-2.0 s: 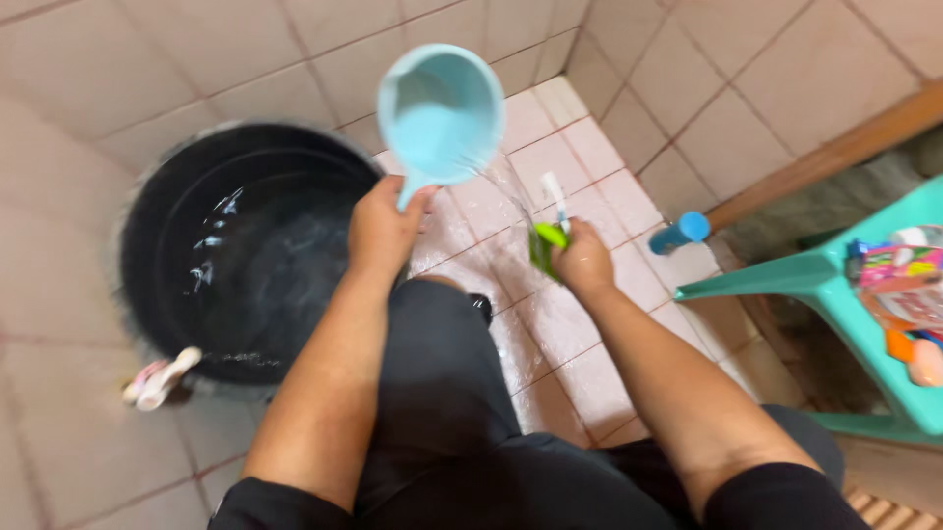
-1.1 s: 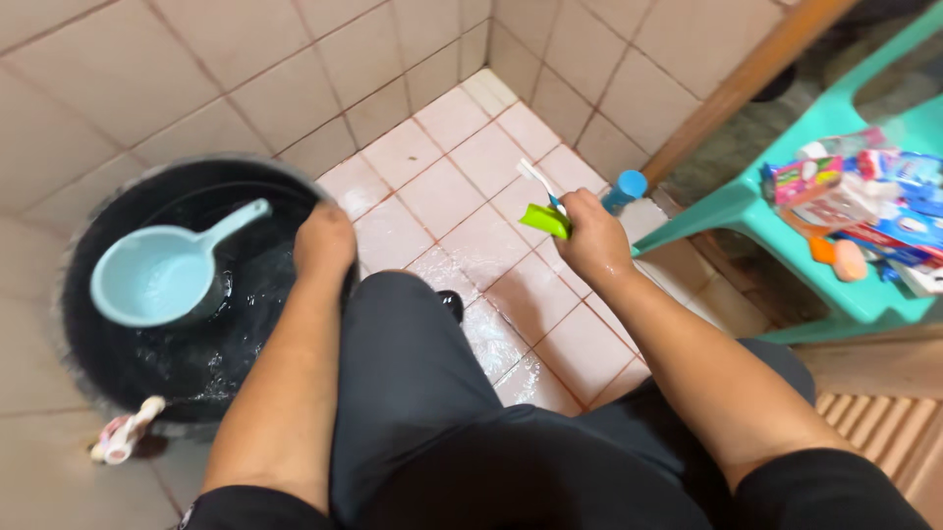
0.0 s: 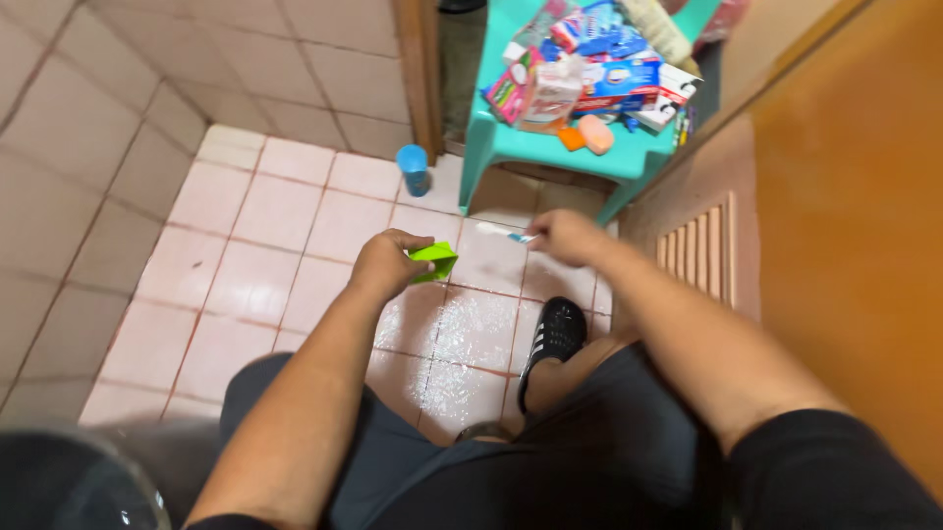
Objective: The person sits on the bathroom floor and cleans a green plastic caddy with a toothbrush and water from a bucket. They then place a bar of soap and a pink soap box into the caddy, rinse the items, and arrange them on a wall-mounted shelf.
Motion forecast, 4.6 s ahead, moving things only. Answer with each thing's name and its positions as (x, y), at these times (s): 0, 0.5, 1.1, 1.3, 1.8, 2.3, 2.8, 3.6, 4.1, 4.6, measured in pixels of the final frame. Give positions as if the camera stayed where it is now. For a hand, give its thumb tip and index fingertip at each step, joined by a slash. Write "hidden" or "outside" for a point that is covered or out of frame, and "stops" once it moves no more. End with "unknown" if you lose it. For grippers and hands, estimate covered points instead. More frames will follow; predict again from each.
green plastic soap dish: (433, 262) (479, 216) (490, 220) (478, 198) (499, 217) (493, 206) (451, 193) (458, 230) stops
blue and white toothbrush: (510, 234) (645, 149) (631, 137) (635, 134) hidden hidden hidden (617, 152) stops
pink bar of soap: (595, 134) (595, 134) (595, 134) (595, 134) hidden hidden hidden (491, 229) (465, 237) (479, 231)
left hand: (431, 269)/(428, 236) (471, 247)/(480, 216) (500, 246)/(486, 213) (492, 234)/(478, 205) (488, 225)/(475, 212) (470, 214)/(466, 208) (454, 229)/(449, 206) (445, 239)/(442, 237) (437, 248)/(431, 244) (438, 246)/(434, 243)
right hand: (530, 247)/(531, 236) (649, 169)/(658, 164) (626, 166)/(632, 147) (629, 160)/(635, 139) (592, 156)/(581, 117) (593, 153)/(580, 127) (592, 155)/(584, 137) (490, 213)/(488, 207) (459, 243)/(468, 210) (468, 245)/(490, 209)

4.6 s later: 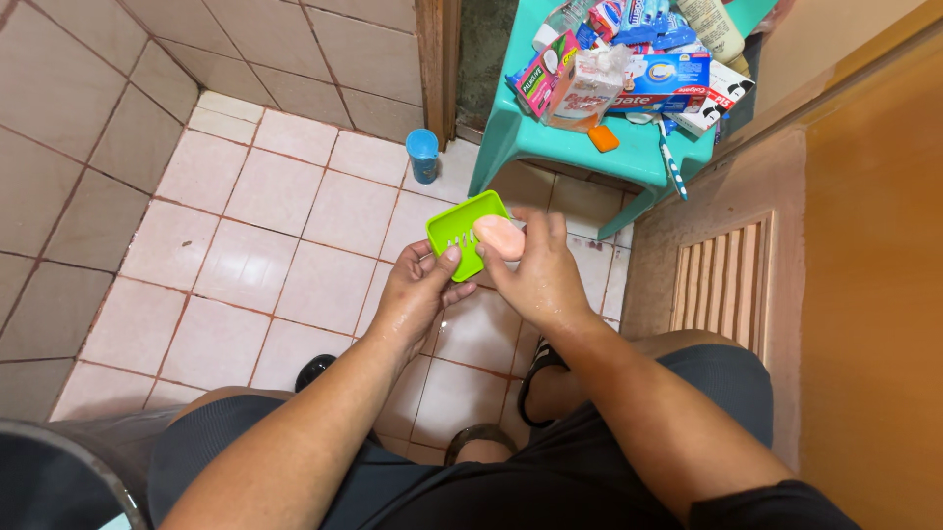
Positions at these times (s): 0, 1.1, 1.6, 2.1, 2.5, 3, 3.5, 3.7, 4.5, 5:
green plastic soap dish: (469, 236) (491, 237) (501, 228) (494, 235) (484, 241) (484, 248) (496, 240) (495, 237) (490, 225) (490, 236)
small orange soap piece: (603, 138) (603, 138) (595, 129) (599, 158) (589, 171) (576, 188) (561, 208) (563, 221) (483, 238) (475, 242)
left hand: (453, 248)/(446, 243) (462, 237)/(457, 214) (472, 233)/(466, 210) (470, 237)/(462, 215) (473, 244)/(462, 220) (475, 246)/(466, 225) (469, 238)/(465, 220) (469, 239)/(464, 218) (474, 253)/(466, 216) (472, 250)/(466, 218)
right hand: (486, 251)/(513, 211) (601, 156)/(608, 132) (585, 141)/(603, 116) (577, 169)/(577, 160) (503, 258)/(493, 224) (495, 267)/(493, 249) (523, 211)/(533, 194) (548, 200)/(545, 196) (483, 255)/(468, 223) (516, 227)/(507, 203)

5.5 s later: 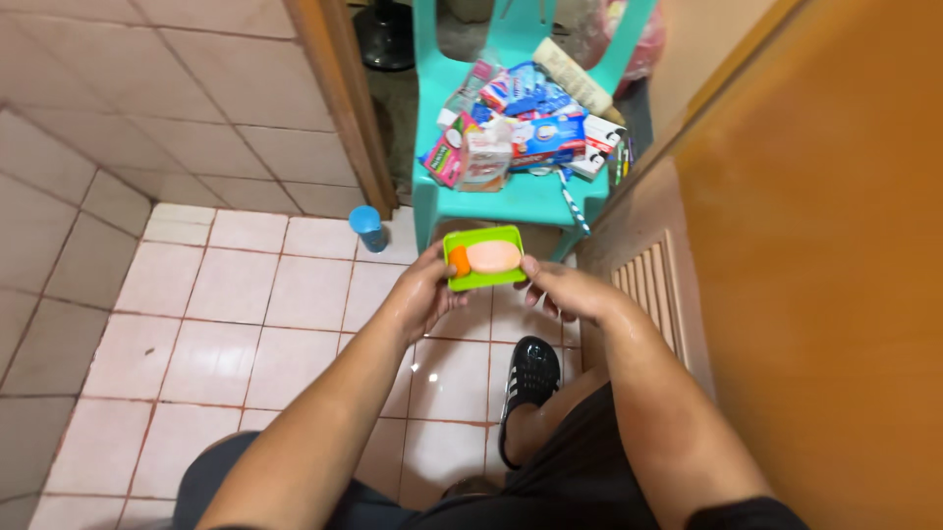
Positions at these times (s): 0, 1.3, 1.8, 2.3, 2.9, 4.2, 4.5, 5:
green plastic soap dish: (483, 258) (525, 181) stops
pink bar of soap: (494, 256) (535, 181) stops
small orange soap piece: (460, 261) (504, 178) stops
pink Palmolive sachet: (449, 150) (449, 150) (449, 156) (443, 166) (346, 291) (130, 435) (136, 418) (205, 343)
left hand: (450, 266)/(459, 239) (503, 213)/(488, 203) (432, 166)/(423, 169) (414, 165)/(410, 167) (307, 249)/(302, 246) outside outside (71, 477)/(71, 473)
right hand: (529, 256)/(520, 283) (524, 242)/(537, 219) (505, 259)/(519, 240) (456, 231)/(460, 234) (354, 296)/(350, 280) (128, 418)/(140, 425) (143, 405)/(143, 404) (198, 335)/(197, 326)

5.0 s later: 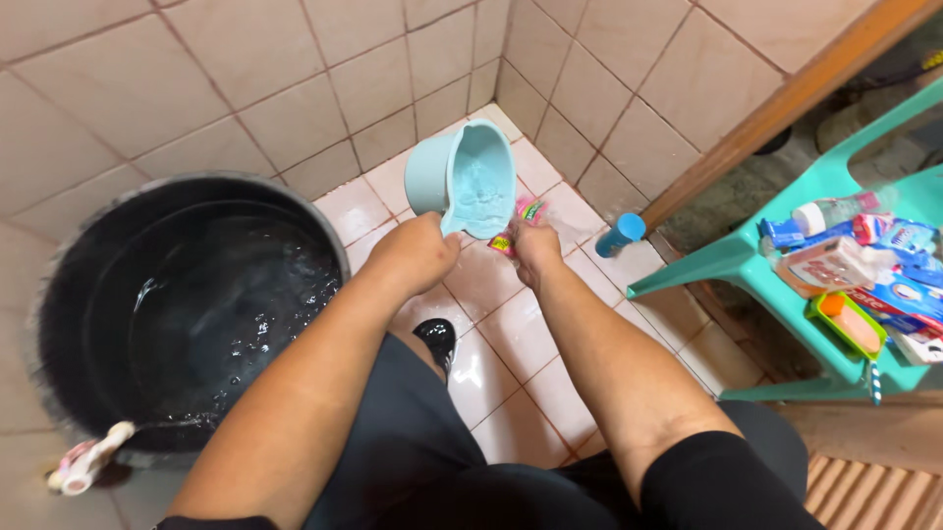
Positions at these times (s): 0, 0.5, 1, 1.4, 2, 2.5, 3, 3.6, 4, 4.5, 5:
light blue water dipper: (463, 180) (488, 185) (486, 194) (470, 188) (462, 184) (257, 196) (266, 267) (320, 185) (392, 185) (230, 197) (239, 273)
pink Palmolive sachet: (517, 225) (524, 236) (521, 234) (489, 260) (475, 253) (455, 225) (428, 232) (429, 224) (445, 244) (447, 226) (449, 230)
left hand: (457, 236)/(439, 233) (471, 243)/(456, 242) (469, 247)/(454, 246) (457, 241)/(442, 235) (442, 245)/(434, 237) (285, 273)/(269, 264) (291, 308)/(279, 313) (324, 264)/(315, 253) (378, 257)/(367, 251) (270, 266)/(272, 269) (325, 354)/(312, 342)
right hand: (512, 217)/(510, 210) (512, 229)/(509, 231) (512, 237)/(503, 247) (502, 238)/(494, 251) (488, 237)/(484, 241) (453, 234)/(465, 242) (430, 237)/(440, 242) (431, 227)/(436, 228) (454, 220)/(456, 221) (461, 228)/(462, 232) (462, 233)/(463, 234)

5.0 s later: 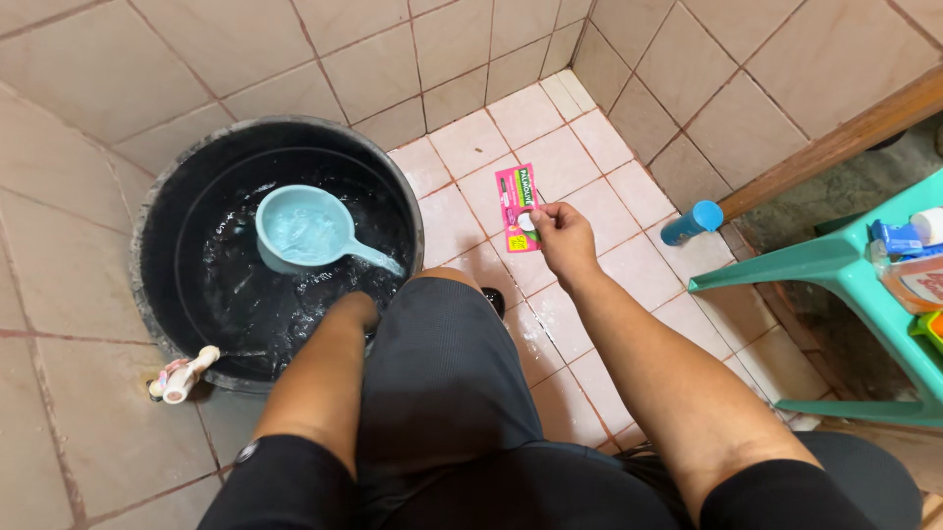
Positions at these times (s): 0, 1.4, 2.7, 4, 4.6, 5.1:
light blue water dipper: (305, 230) (305, 230) (356, 138) (732, 172) (681, 169) (440, 167)
pink Palmolive sachet: (519, 208) (394, 159) (292, 148) (589, 207) (553, 154) (439, 85)
left hand: (379, 318)/(366, 304) (393, 170)/(400, 166) (276, 159)/(275, 146) (616, 227)/(607, 215) (574, 169)/(567, 165) (456, 105)/(444, 95)
right hand: (533, 211)/(533, 213) (517, 192)/(500, 223) (376, 224)/(384, 229) (650, 199)/(640, 209) (637, 218)/(637, 217) (464, 203)/(459, 185)

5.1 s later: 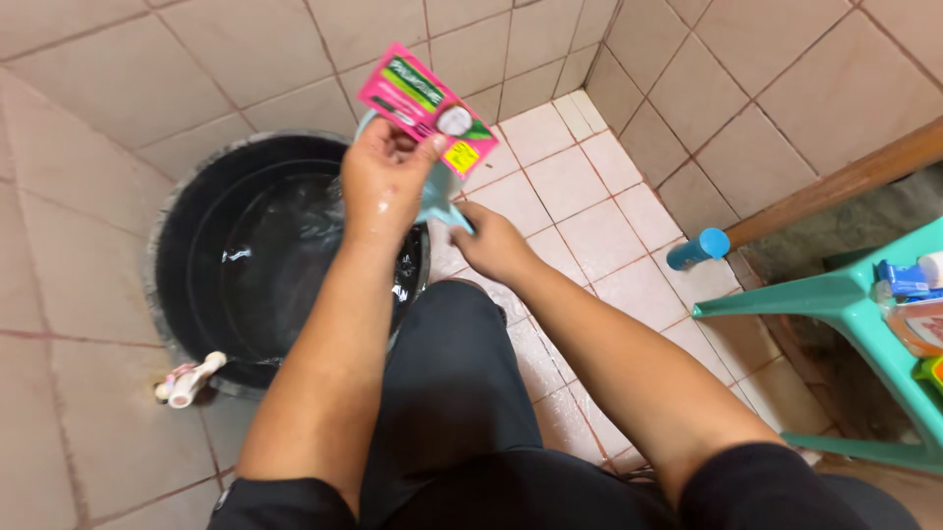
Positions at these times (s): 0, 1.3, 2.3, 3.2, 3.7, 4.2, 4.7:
light blue water dipper: (433, 188) hidden hidden hidden hidden (253, 315) (253, 315)
green plastic soap dish: (931, 375) (931, 375) (910, 396) (916, 372) stops
blue and white toothbrush: outside outside outside outside (801, 365) (469, 223) (485, 196)
pink bar of soap: outside outside (941, 404) outside outside hidden hidden
small orange soap piece: (924, 353) (924, 353) (913, 375) (916, 361) (916, 361) hidden hidden
pink Palmolive sachet: (429, 112) (824, 342) outside outside outside hidden hidden
left hand: (443, 139)/(430, 128) (849, 367)/(840, 361) outside/(936, 380) outside (753, 354)/(755, 344) (347, 249)/(352, 248) (438, 211)/(436, 204)
right hand: (454, 231)/(450, 211) (918, 405)/(907, 401) outside (942, 463)/outside (812, 419)/(796, 412) (482, 247)/(470, 256) (488, 216)/(477, 223)

